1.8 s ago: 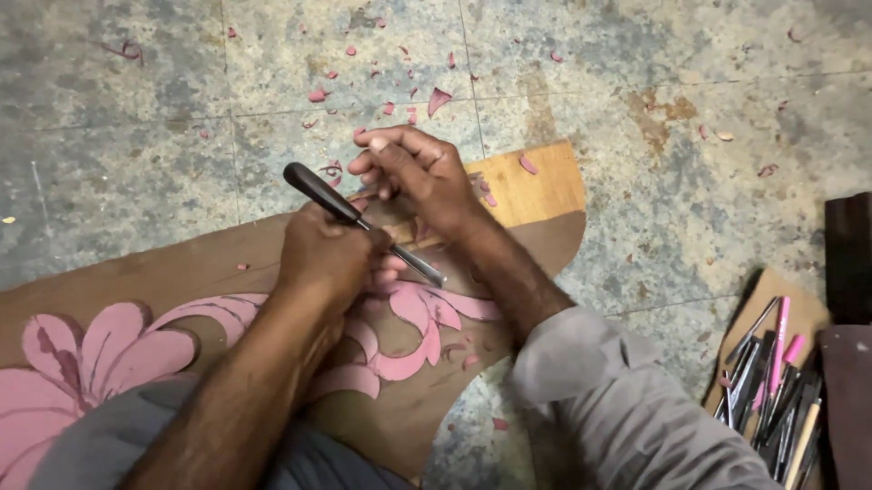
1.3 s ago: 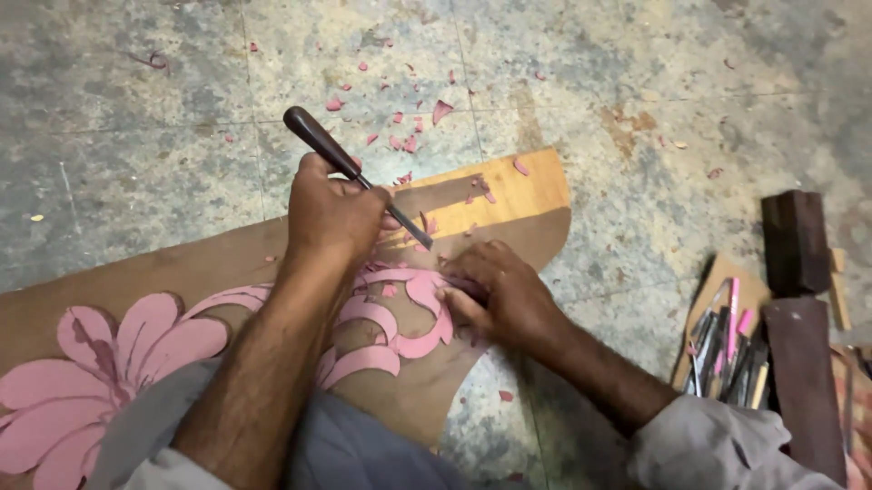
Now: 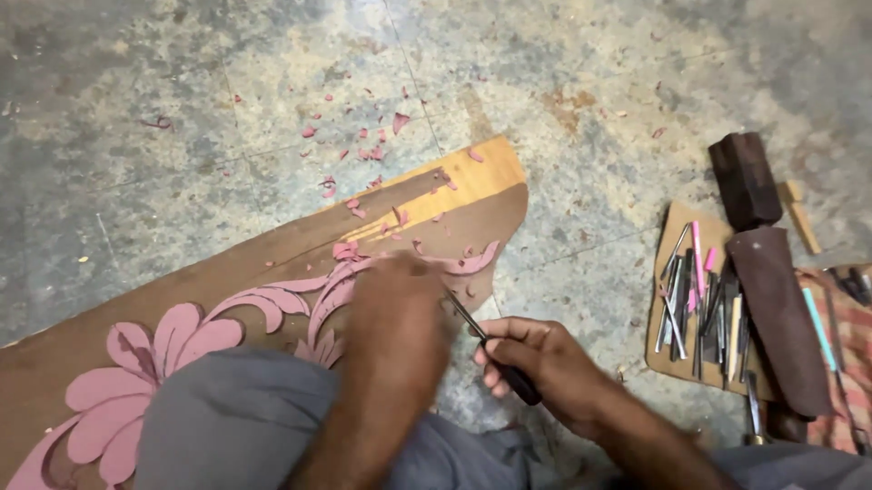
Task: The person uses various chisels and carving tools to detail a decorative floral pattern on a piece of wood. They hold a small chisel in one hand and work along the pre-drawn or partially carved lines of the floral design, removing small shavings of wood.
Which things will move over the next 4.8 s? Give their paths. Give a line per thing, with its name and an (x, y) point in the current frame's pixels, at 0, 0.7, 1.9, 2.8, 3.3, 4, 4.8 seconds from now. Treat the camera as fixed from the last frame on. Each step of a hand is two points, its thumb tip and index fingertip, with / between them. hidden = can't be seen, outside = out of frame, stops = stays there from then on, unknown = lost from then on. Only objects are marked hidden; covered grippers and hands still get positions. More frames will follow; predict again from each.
wide gouge with dark wooden handle: (490, 347) (468, 310) (465, 299) (460, 293) (469, 295) (463, 291) (462, 293)
left hand: (429, 312)/(441, 291) (443, 284)/(437, 304) stops
right hand: (493, 348)/(475, 338) (473, 321)/(468, 295) (478, 323)/(465, 292) (472, 318)/(461, 290) (483, 315)/(469, 290) (476, 318)/(464, 290) (474, 316)/(465, 291)

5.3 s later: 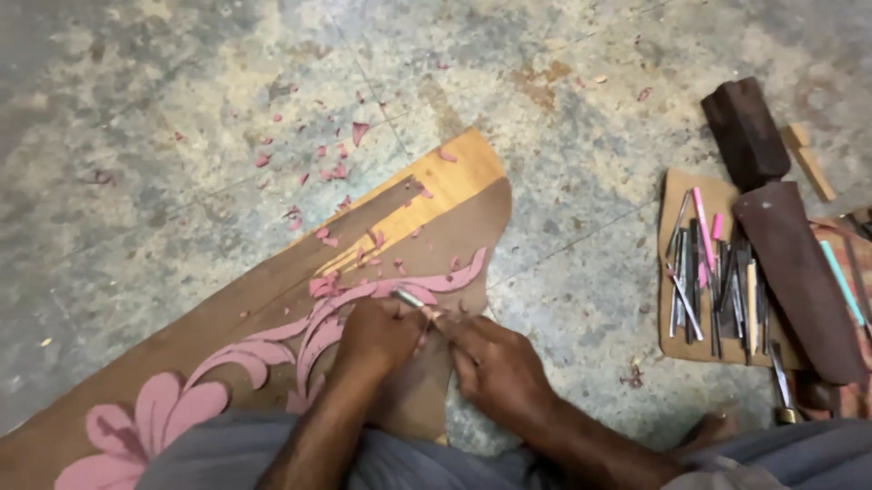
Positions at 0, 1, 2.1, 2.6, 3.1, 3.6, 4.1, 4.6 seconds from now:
wide gouge with dark wooden handle: (440, 321) (443, 320) (452, 321) (453, 319) (506, 267) (478, 318) (475, 312) (471, 310)
left hand: (423, 315)/(419, 334) (430, 317)/(423, 329) (437, 316)/(427, 333) (432, 311)/(429, 328) (498, 350)/(491, 357) (469, 319)/(480, 335) (467, 314)/(476, 326) (464, 312)/(474, 323)
right hand: (457, 347)/(437, 316) (458, 356)/(443, 323) (472, 346)/(450, 317) (470, 338)/(452, 314) (513, 281)/(516, 281) (494, 333)/(473, 303) (490, 329)/(464, 301) (485, 326)/(461, 305)

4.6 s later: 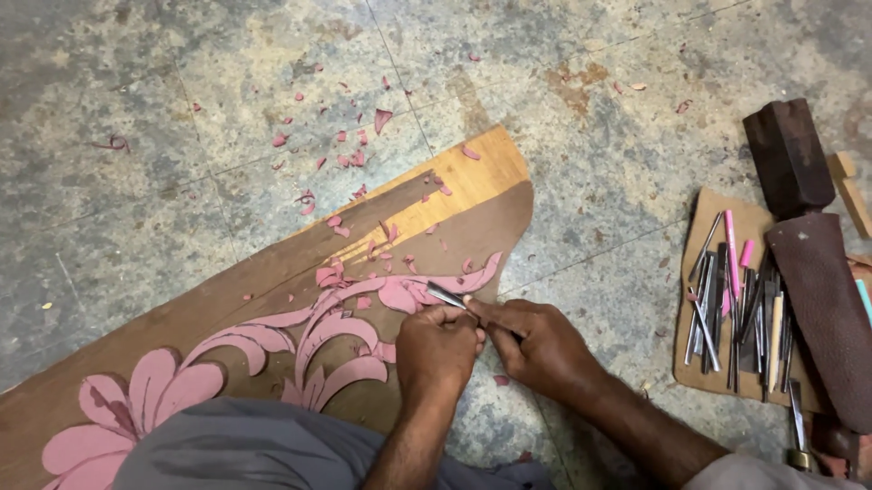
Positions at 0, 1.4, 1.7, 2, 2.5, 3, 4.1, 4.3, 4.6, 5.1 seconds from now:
wide gouge with dark wooden handle: (478, 313) (502, 297) (491, 316) (482, 321) (477, 315) (474, 312) (459, 303) (472, 302) (583, 236) (657, 271)
left hand: (470, 314)/(480, 326) (453, 303)/(439, 308) (409, 289)/(395, 297) (455, 317)/(455, 335) (466, 312)/(468, 328) (467, 307)/(467, 328) (454, 302)/(460, 324) (457, 299)/(455, 316) (461, 302)/(442, 288) (448, 333)/(441, 314)
right hand: (491, 331)/(469, 307) (513, 316)/(502, 284) (499, 328)/(486, 297) (496, 339)/(474, 306) (492, 337)/(470, 303) (490, 331)/(467, 302) (476, 317)/(457, 295) (484, 305)/(471, 286) (585, 243)/(583, 239) (665, 246)/(688, 247)

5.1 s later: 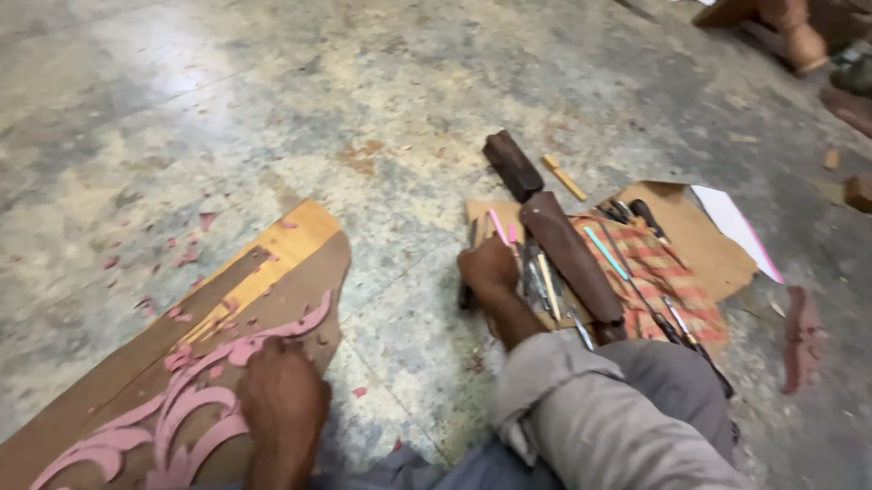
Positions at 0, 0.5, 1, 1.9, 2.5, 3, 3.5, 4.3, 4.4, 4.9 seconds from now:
wide gouge with dark wooden handle: (467, 272) (491, 270) stops
narrow chisel with black handle and brass ferrule: (695, 344) (695, 344) (695, 344) (686, 322) (499, 216) (576, 225) (320, 321) (323, 340) (327, 340) (329, 350)
left hand: (302, 371)/(294, 358) (276, 367)/(258, 355) (426, 355)/(396, 339) (498, 362)/(500, 357) (183, 424)/(142, 453) outside outside (284, 345)/(296, 359) (301, 343)/(315, 352) (306, 343)/(317, 352)
right hand: (466, 253)/(484, 249) (507, 162)/(510, 186) (717, 334)/(717, 331) (681, 322)/(706, 354) (497, 238)/(497, 234) (559, 252)/(562, 235) (311, 338)/(330, 328) (325, 346)/(313, 328) (328, 346)/(313, 327) (334, 356)/(309, 336)

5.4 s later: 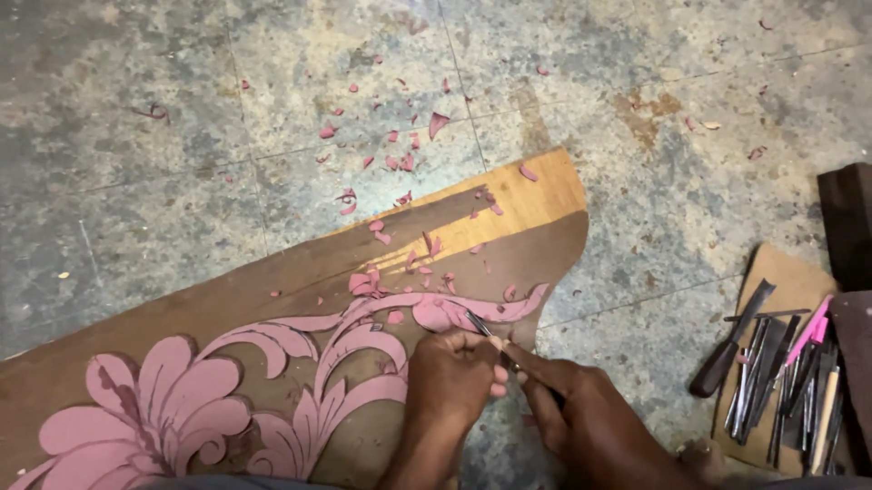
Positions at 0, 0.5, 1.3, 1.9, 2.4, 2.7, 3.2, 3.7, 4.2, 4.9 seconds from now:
narrow chisel with black handle and brass ferrule: (514, 363) (501, 340) (507, 344) (513, 345) (521, 342) (509, 349) (521, 342) (522, 345) (507, 342) (507, 342)
left hand: (495, 344)/(503, 360) (477, 328)/(490, 344) (480, 329)/(492, 347) (392, 288)/(355, 280) (479, 328)/(358, 249) (469, 331)/(355, 250) (416, 310)/(343, 251) (477, 340)/(362, 250) (462, 335)/(351, 241) (461, 327)/(357, 241)
right hand: (531, 391)/(502, 343) (511, 350)/(483, 325) (514, 354)/(483, 325) (524, 360)/(498, 324) (529, 355)/(499, 328) (516, 360)/(484, 335) (537, 353)/(510, 327) (529, 358)/(504, 332) (522, 358)/(491, 332) (516, 352)/(486, 328)

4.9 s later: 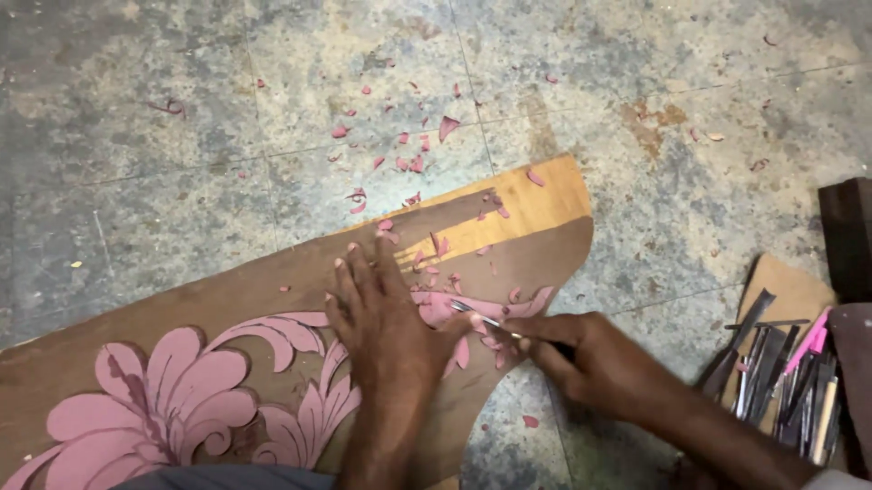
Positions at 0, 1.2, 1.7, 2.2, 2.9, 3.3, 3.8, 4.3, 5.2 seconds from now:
narrow chisel with black handle and brass ferrule: (516, 336) (513, 332) (524, 337) (508, 345) (498, 340) (494, 338) (486, 326) (486, 330) (509, 335)
left hand: (471, 320)/(373, 231) (468, 316)/(376, 223) (428, 294)/(417, 304) (481, 333)/(488, 343) (471, 326)/(479, 339) (465, 329)/(475, 341) (458, 320)/(468, 331) (457, 321)/(471, 329) (463, 331)/(476, 336)
right hand: (526, 346)/(496, 322) (518, 338)/(486, 314) (536, 356)/(511, 321) (522, 362)/(494, 331) (513, 356)/(482, 326) (508, 354)/(481, 330) (499, 342)/(470, 318) (504, 345)/(470, 322) (521, 348)/(495, 322)

